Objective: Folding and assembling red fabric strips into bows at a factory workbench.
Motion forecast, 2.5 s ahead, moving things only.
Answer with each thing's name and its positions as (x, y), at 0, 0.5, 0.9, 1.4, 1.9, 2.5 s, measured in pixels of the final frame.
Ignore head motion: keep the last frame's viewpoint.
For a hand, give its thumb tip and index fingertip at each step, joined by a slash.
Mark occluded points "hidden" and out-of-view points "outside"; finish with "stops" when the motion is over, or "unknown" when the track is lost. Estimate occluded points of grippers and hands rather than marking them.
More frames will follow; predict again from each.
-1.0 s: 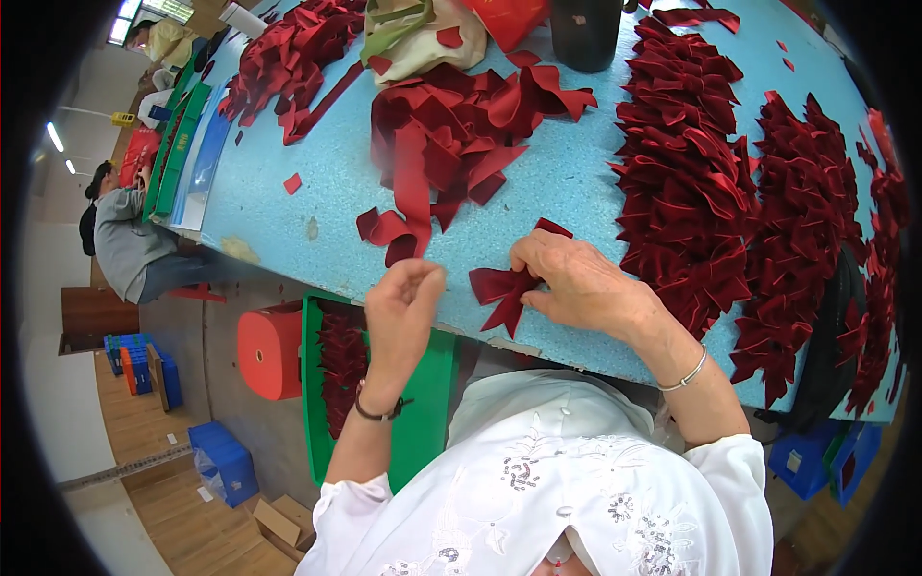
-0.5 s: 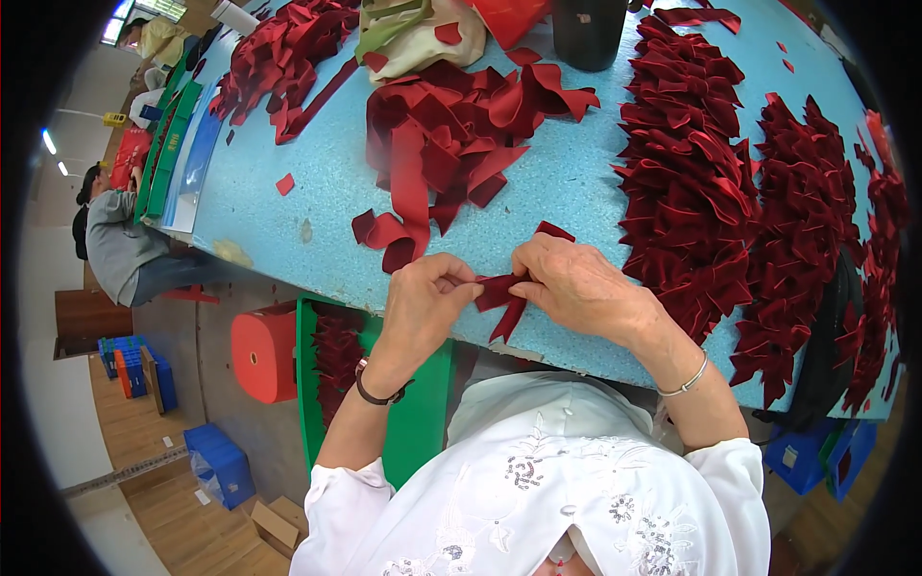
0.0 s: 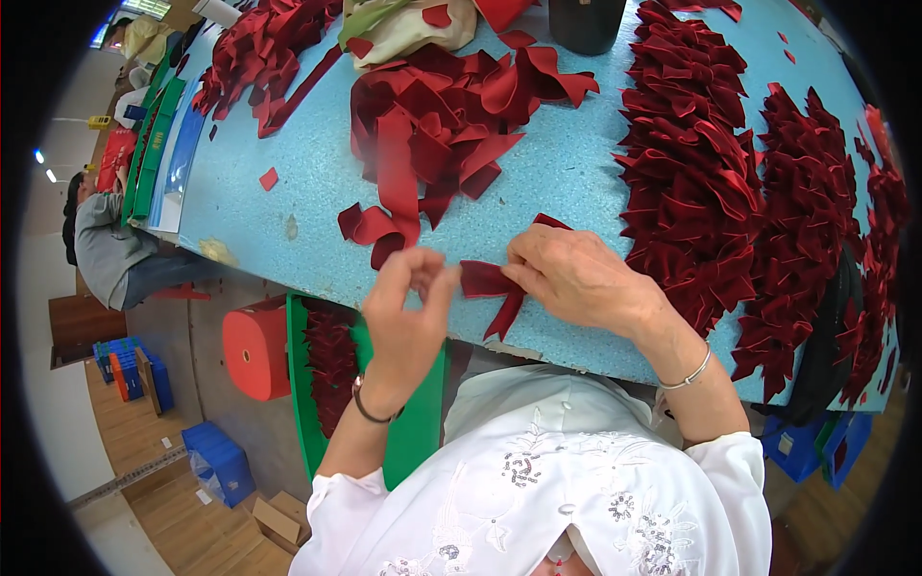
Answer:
dark red fabric bow: (510, 281) (515, 278) (532, 242) (557, 270) (573, 271) (581, 282)
left hand: (461, 278)/(446, 262) (500, 317)/(488, 302) (501, 269)/(487, 255) (539, 283)/(530, 256) (559, 278)/(541, 210) (555, 283)/(522, 223)
right hand: (521, 275)/(529, 263) (540, 275)/(529, 265) (558, 277)/(553, 265) (581, 256)/(583, 221) (584, 289)/(566, 244) (587, 296)/(581, 278)

